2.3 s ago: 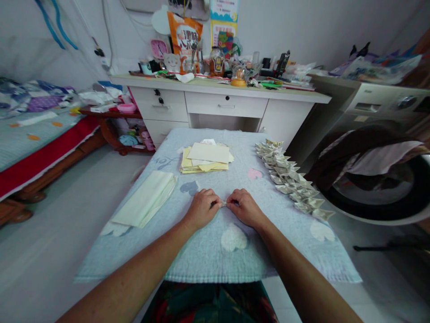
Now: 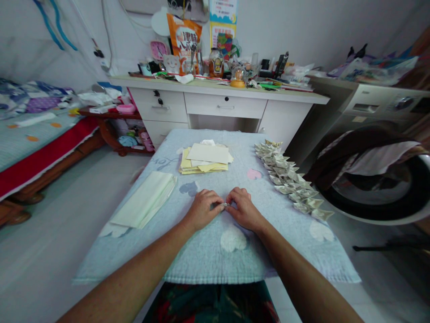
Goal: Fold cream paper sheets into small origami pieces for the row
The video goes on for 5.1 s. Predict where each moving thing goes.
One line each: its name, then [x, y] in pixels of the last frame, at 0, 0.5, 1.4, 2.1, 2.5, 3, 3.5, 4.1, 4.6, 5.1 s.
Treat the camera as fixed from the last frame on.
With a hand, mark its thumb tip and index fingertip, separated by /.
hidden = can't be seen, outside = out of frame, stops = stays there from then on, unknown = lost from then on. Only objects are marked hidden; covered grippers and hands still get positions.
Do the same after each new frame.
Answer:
left hand: [224, 206]/[225, 206] [221, 202]/[222, 204] [221, 201]/[218, 205] [222, 204]/[220, 206] [222, 204]/[219, 208] [219, 204]/[219, 199] [219, 201]/[218, 202] [219, 200]/[217, 195] [221, 202]/[221, 197] [221, 202]/[221, 205]

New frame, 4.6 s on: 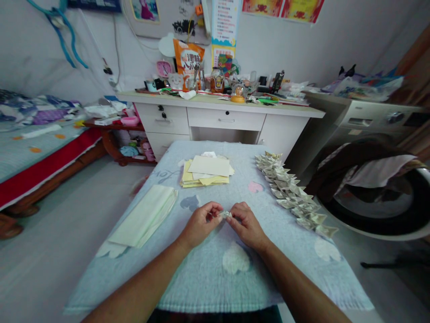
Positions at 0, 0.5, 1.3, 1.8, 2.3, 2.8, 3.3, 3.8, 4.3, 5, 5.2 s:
left hand: [223, 217]/[223, 212] [223, 217]/[222, 220] [221, 216]/[223, 216] [220, 216]/[220, 217] [219, 217]/[219, 219] [220, 217]/[219, 219] [221, 216]/[219, 212] [222, 216]/[220, 219] [221, 216]/[219, 219] [222, 216]/[222, 218] [223, 216]/[222, 217]

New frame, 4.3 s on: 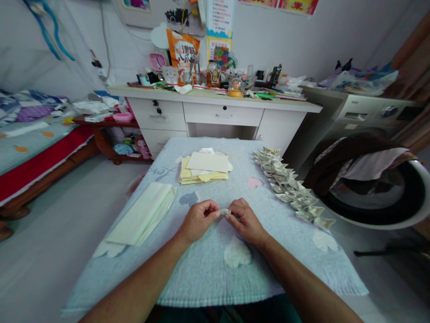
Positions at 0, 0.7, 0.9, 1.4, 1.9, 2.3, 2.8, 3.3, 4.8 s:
left hand: [221, 212]/[219, 215] [222, 212]/[222, 214] [223, 212]/[222, 213] [222, 213]/[222, 216] [223, 213]/[222, 213] [222, 212]/[219, 217] [224, 215]/[221, 217] [223, 212]/[220, 217] [222, 211]/[220, 205]
right hand: [224, 215]/[226, 220] [223, 217]/[226, 223] [223, 217]/[227, 224] [221, 219]/[225, 224] [224, 215]/[230, 224] [222, 216]/[227, 223] [220, 219]/[226, 225] [221, 218]/[228, 227] [225, 213]/[222, 208]

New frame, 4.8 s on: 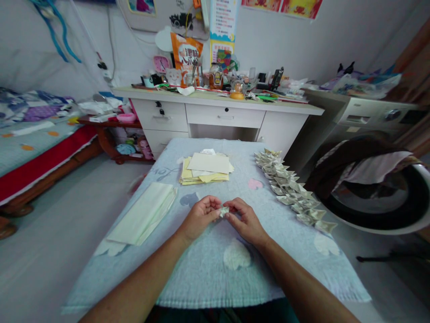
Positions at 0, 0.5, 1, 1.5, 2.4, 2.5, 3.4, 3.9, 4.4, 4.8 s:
left hand: [223, 212]/[221, 206] [224, 215]/[220, 206] [216, 204]/[218, 206] [217, 203]/[218, 207] [225, 214]/[223, 215] [224, 214]/[222, 216] [219, 207]/[219, 219] [224, 215]/[222, 216] [225, 215]/[224, 217] [222, 212]/[221, 215]
right hand: [226, 214]/[223, 209] [226, 213]/[223, 211] [235, 207]/[230, 207] [226, 217]/[229, 205] [228, 213]/[226, 215] [227, 214]/[226, 216] [225, 216]/[224, 219] stops

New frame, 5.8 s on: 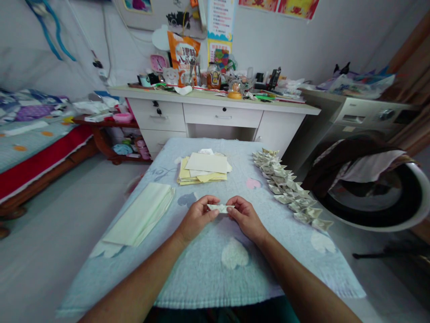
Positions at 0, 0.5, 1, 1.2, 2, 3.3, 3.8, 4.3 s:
right hand: [227, 208]/[228, 208] [226, 211]/[228, 201] [224, 212]/[224, 208] [224, 213]/[222, 209] [223, 214]/[222, 211] [227, 212]/[226, 204] [225, 214]/[222, 209] [227, 214]/[218, 210]

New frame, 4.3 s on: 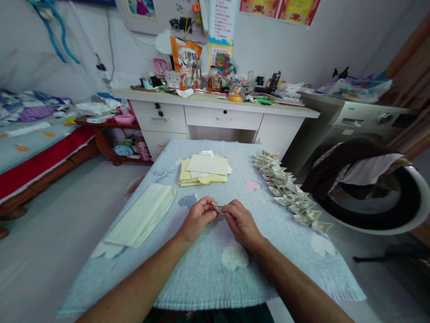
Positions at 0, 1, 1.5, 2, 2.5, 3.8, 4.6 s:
small cream origami piece: [220, 209] [222, 210] [220, 210] [222, 212] [219, 210] [222, 206] [306, 201]
right hand: [227, 216]/[219, 212] [226, 219]/[222, 211] [225, 217]/[221, 213] [221, 219]/[222, 218] [223, 218]/[219, 215] [235, 211]/[230, 212] [309, 201]/[304, 202]

